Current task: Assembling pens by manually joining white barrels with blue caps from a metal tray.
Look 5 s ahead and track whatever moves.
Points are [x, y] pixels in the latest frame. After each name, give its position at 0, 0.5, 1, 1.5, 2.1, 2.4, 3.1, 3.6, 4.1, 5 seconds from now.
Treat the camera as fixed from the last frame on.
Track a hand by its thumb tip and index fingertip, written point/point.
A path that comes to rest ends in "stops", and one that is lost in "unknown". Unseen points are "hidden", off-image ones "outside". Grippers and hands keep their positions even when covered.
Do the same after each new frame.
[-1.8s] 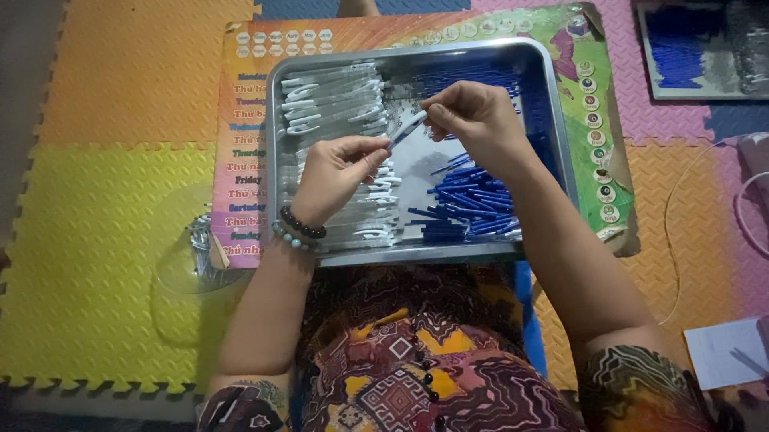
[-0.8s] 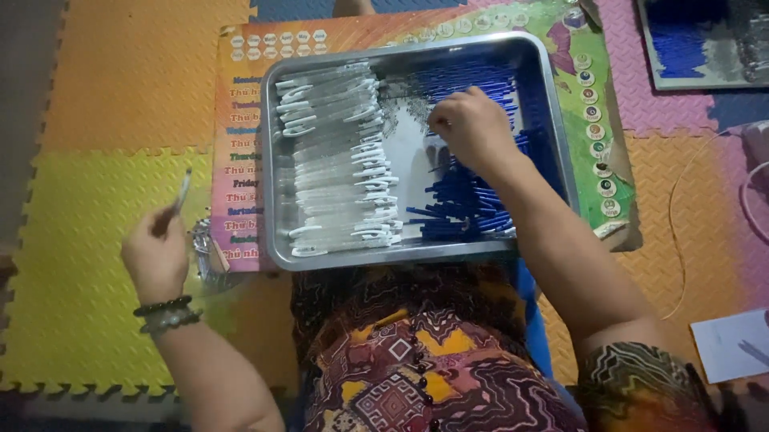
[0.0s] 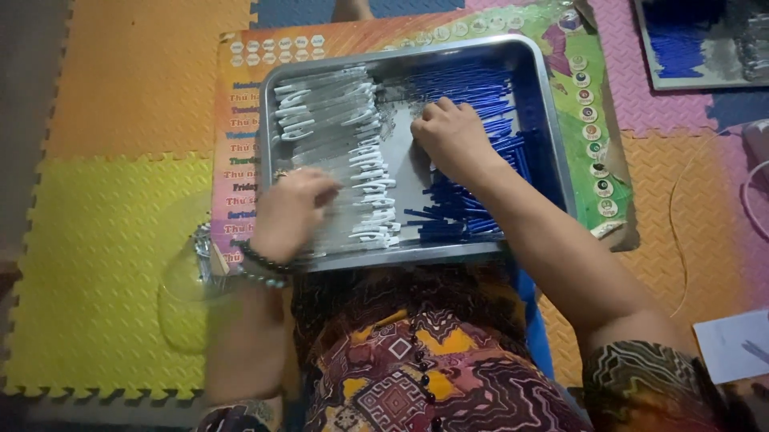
clear pen barrel with white clip: hidden hidden [376, 127] [381, 135] [390, 141] [392, 143] [380, 134] [382, 139] [388, 152] [373, 134]
thin blue ink refill: hidden hidden [422, 170] [422, 170] [422, 170] [422, 170] [431, 132] [436, 107] [411, 133] [369, 129]
left hand: [318, 206]/[340, 190] [343, 169]/[350, 154] [377, 152]/[376, 123] [380, 156]/[380, 131] [385, 167]/[391, 139] [385, 170]/[392, 140] [378, 154]/[378, 122] [376, 161]/[378, 128] [376, 172]/[388, 145] [375, 146]/[369, 114]
right hand: [420, 136]/[422, 133] [420, 114]/[427, 113] [421, 112]/[423, 103] [428, 133]/[418, 127] [421, 95]/[426, 88] [408, 107]/[417, 103] [426, 157]/[418, 150] [421, 111]/[420, 108] [423, 121]/[420, 120] [462, 135]/[460, 133]

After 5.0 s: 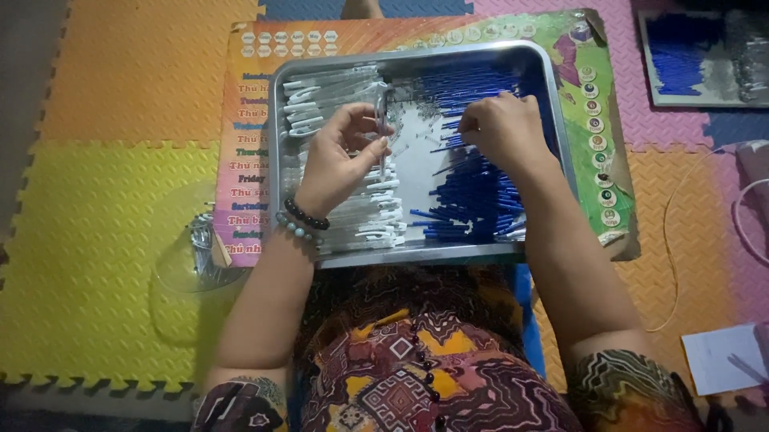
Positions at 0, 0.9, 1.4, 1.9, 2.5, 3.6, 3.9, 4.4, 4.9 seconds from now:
clear pen barrel with white clip: [382, 130] [380, 122] [378, 123] [381, 121] [380, 119] [398, 145] stops
bunch of blue pen tubes: [473, 204] [474, 197] [434, 144] stops
blue pen tube: hidden hidden hidden hidden hidden [426, 76] [427, 82] [420, 87] [411, 106]
left hand: [384, 142]/[379, 109] [383, 138]/[380, 108] [382, 139]/[380, 108] [385, 138]/[381, 107] [383, 135]/[381, 105] [391, 162]/[401, 127] [398, 164]/[403, 134] [394, 164]/[398, 128] [397, 162]/[399, 126]
right hand: [468, 136]/[466, 134] [518, 226]/[500, 155] [448, 172]/[447, 141] [481, 134]/[471, 121] [491, 148]/[490, 117] [430, 71]/[442, 45] [427, 77]/[441, 57] [426, 73]/[428, 51] [417, 81]/[423, 63]

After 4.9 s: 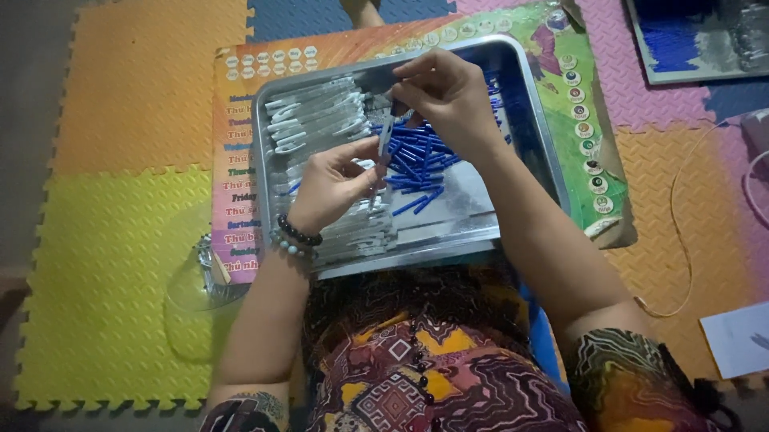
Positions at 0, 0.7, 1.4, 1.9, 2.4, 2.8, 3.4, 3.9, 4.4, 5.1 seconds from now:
clear pen barrel with white clip: [382, 157] [380, 155] [377, 150] [380, 152] [382, 153] [385, 156] [385, 156] [157, 159] [157, 248] hidden
blue pen tube: [390, 119] [383, 138] [380, 139] [383, 142] [384, 145] [387, 148] [387, 147] hidden hidden hidden
left hand: [383, 173]/[384, 138] [381, 171]/[382, 139] [377, 170]/[380, 139] [380, 172]/[383, 142] [382, 173]/[387, 145] [383, 177]/[386, 146] [379, 176]/[388, 146] [181, 181]/[166, 161] [167, 253]/[163, 238] [341, 181]/[344, 182]
right hand: [395, 94]/[399, 77] [391, 101]/[396, 90] [389, 107]/[392, 106] [391, 106]/[395, 105] [394, 105]/[399, 107] [396, 106]/[406, 110] [394, 103]/[409, 112] [440, 103]/[438, 97] [418, 107]/[417, 106] [399, 104]/[395, 97]

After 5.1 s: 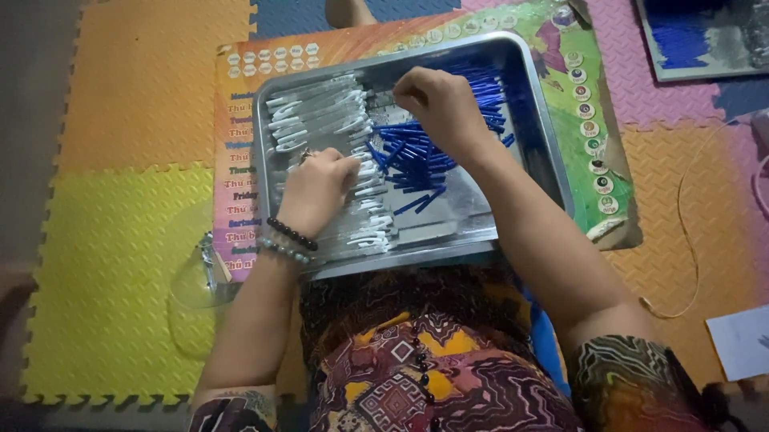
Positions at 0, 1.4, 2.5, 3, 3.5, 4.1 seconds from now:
clear pen barrel with white clip: hidden [361, 153] [355, 161] [364, 168] stops
left hand: [344, 179]/[347, 179] [365, 146]/[361, 115] [365, 155]/[369, 128] [370, 157]/[378, 133] [369, 156]/[377, 132] [367, 154]/[370, 130]
right hand: [401, 100]/[397, 92] [383, 114]/[379, 107] [399, 102]/[393, 102] [394, 100]/[398, 91] [394, 97]/[398, 91] [465, 93]/[469, 84]

